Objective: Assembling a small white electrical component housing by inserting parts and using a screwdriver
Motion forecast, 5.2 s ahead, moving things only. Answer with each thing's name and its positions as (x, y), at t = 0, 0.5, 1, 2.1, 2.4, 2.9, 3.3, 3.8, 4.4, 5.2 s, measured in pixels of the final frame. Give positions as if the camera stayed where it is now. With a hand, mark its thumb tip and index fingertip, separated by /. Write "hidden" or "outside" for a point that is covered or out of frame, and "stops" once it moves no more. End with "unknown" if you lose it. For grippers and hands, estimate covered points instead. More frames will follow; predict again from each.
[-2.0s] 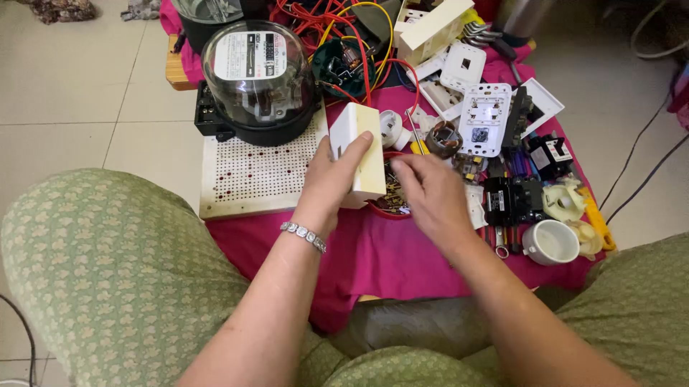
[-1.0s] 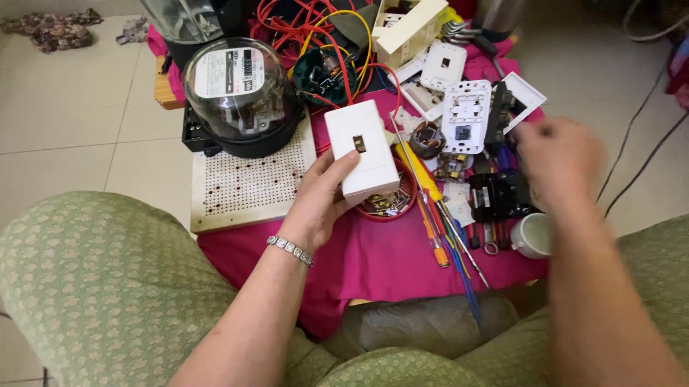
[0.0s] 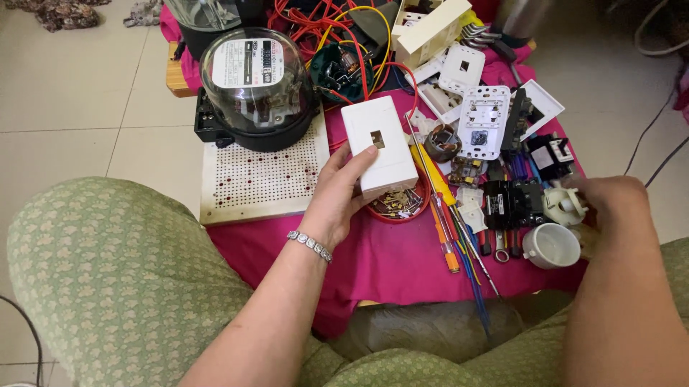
white plastic switch box housing: (378, 145) (373, 146) (371, 146) (392, 157) (399, 159) (393, 158) (398, 164) (373, 144) (372, 146) (377, 148)
small white wiping wad: hidden hidden hidden hidden (419, 120) (387, 129) (405, 111) hidden hidden (382, 119)
left hand: (369, 153)/(365, 142) (366, 153)/(354, 144) (363, 153)/(355, 143) (385, 167)/(378, 145) (404, 173)/(375, 140) (408, 173)/(378, 136) (408, 181)/(377, 141) (394, 166)/(370, 130) (391, 174)/(367, 128) (398, 174)/(374, 126)
right hand: (567, 183)/(582, 201) (574, 177)/(581, 181) (585, 181)/(595, 181) (517, 134)/(515, 124) (426, 127)/(422, 119) (395, 133)/(391, 126) (413, 118)/(412, 113) (376, 140)/(373, 137) (392, 133)/(389, 130) (394, 123)/(392, 120)

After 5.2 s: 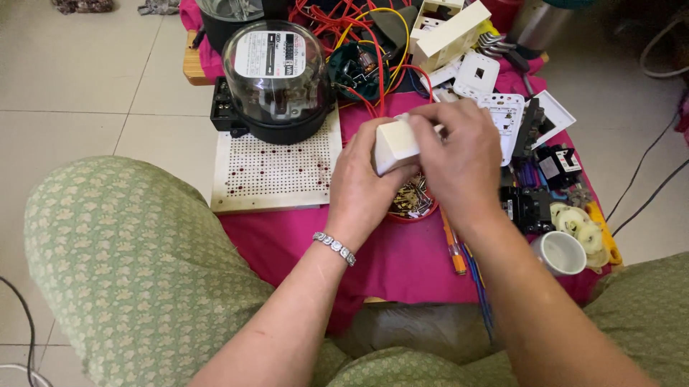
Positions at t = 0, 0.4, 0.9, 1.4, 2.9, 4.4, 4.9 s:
white plastic switch box housing: (397, 145) (387, 134) (387, 137) (390, 145) (407, 133) stops
small white wiping wad: (405, 116) (402, 117) (399, 118) (396, 120) (442, 109) hidden hidden
left hand: (416, 172)/(395, 123) (401, 158)/(379, 118) (404, 162)/(382, 116) (405, 169)/(390, 120) (417, 150)/(383, 97) (411, 151)/(381, 107) (414, 152)/(382, 106)
right hand: (417, 121)/(414, 118) (389, 140)/(386, 136) (397, 134)/(396, 128) (405, 125)/(404, 120) (452, 115)/(452, 111) (453, 129)/(452, 122) (461, 129)/(459, 124)

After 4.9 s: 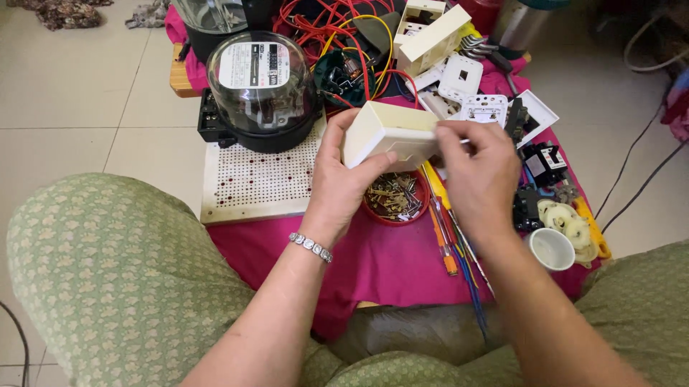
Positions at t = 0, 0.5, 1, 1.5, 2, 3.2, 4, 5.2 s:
white plastic switch box housing: (391, 137) (393, 142) (412, 145) (388, 156) (390, 147) (381, 145) stops
small white wiping wad: hidden (422, 114) (457, 114) (383, 126) (402, 122) hidden hidden hidden
left hand: (398, 158)/(366, 114) (409, 168)/(380, 117) (403, 171)/(374, 125) (391, 185)/(381, 135) (403, 177)/(383, 137) (391, 174)/(377, 132) (394, 172)/(375, 130) (388, 171)/(371, 121)
right hand: (443, 134)/(441, 129) (432, 119)/(430, 115) (466, 114)/(464, 110) (397, 134)/(390, 123) (414, 129)/(412, 125) (387, 145)/(386, 139) (390, 143)/(392, 140) (386, 141)/(386, 138)

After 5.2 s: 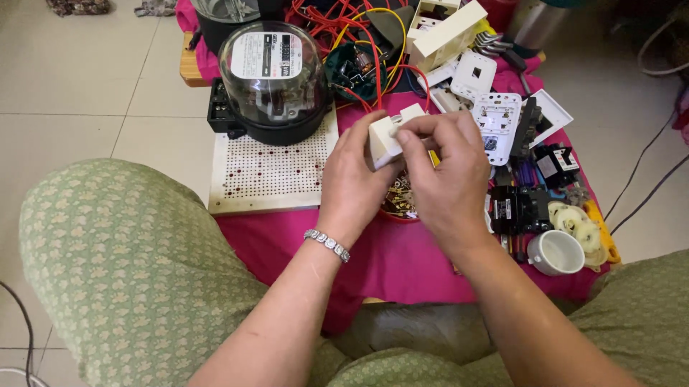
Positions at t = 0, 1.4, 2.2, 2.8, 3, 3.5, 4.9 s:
white plastic switch box housing: (393, 137) (386, 134) (366, 131) (371, 138) (376, 137) (374, 138) (370, 145)
small white wiping wad: hidden hidden hidden (374, 117) (383, 107) (382, 106) (355, 124)
left hand: (400, 166)/(385, 114) (391, 161)/(380, 121) (374, 162)/(360, 124) (383, 164)/(364, 128) (384, 165)/(365, 128) (385, 162)/(364, 126) (374, 169)/(367, 130)
right hand: (400, 135)/(400, 132) (375, 148)/(379, 143) (361, 147)/(366, 142) (383, 118)/(386, 118) (390, 111)/(395, 112) (389, 111)/(395, 110) (363, 124)/(366, 123)

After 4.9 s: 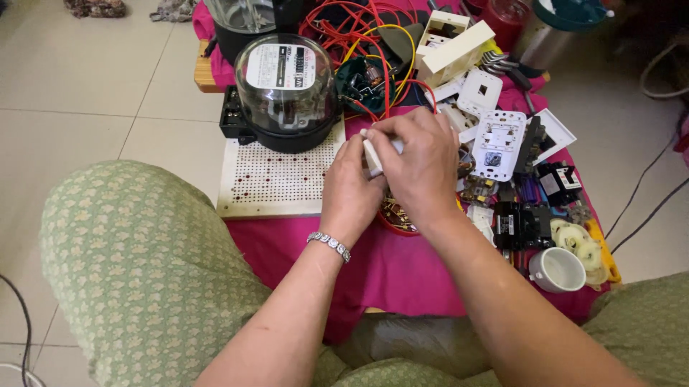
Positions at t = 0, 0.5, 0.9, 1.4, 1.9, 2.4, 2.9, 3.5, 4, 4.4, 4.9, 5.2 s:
white plastic switch box housing: (378, 154) (377, 150) (377, 154) (379, 147) (378, 146) (381, 146) (383, 143) (367, 135) (366, 135) (371, 137) (368, 134) (373, 147)
left hand: (381, 177)/(375, 139) (383, 173)/(377, 137) (383, 175)/(377, 138) (385, 175)/(371, 142) (385, 170)/(370, 139) (388, 174)/(371, 140) (382, 169)/(371, 139) (378, 159)/(352, 131) (378, 154)/(351, 133) (380, 161)/(357, 134) (381, 157)/(352, 130) (379, 156)/(344, 110)
right hand: (372, 133)/(375, 133) (367, 145)/(372, 143) (371, 143)/(375, 141) (380, 153)/(385, 153) (372, 154)/(377, 151) (381, 155)/(387, 153) (372, 164)/(377, 162) (391, 129)/(394, 130) (389, 126)/(393, 130) (396, 123)/(400, 126) (403, 118)/(409, 123) (399, 123)/(397, 123)

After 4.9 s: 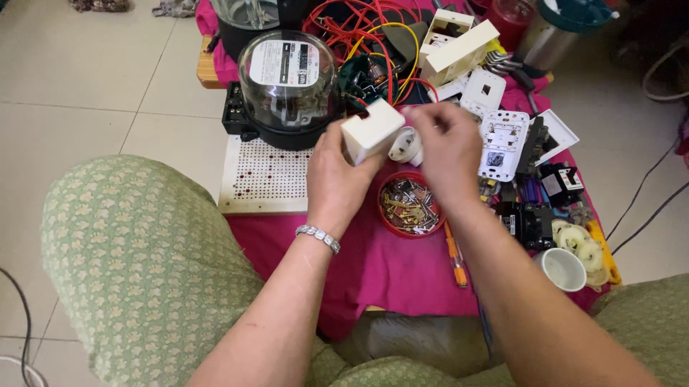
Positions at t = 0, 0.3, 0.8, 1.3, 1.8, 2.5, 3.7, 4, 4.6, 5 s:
white plastic switch box housing: (372, 130) (376, 143) (358, 147) (363, 143) (359, 144) (364, 149) (356, 143) (355, 142) (360, 142) (361, 139)
left hand: (385, 154)/(356, 126) (382, 153)/(348, 106) (355, 172)/(335, 139) (345, 171)/(330, 151) (353, 176)/(333, 150) (360, 177)/(336, 149) (352, 168)/(334, 150) stops
right hand: (407, 114)/(414, 120) (403, 120)/(401, 119) (353, 160)/(346, 150) (344, 166)/(337, 155) (358, 143)/(359, 141) (387, 124)/(390, 121) (346, 139)/(350, 141) (343, 144)/(340, 137) (355, 147)/(358, 129) (349, 149)/(351, 147)

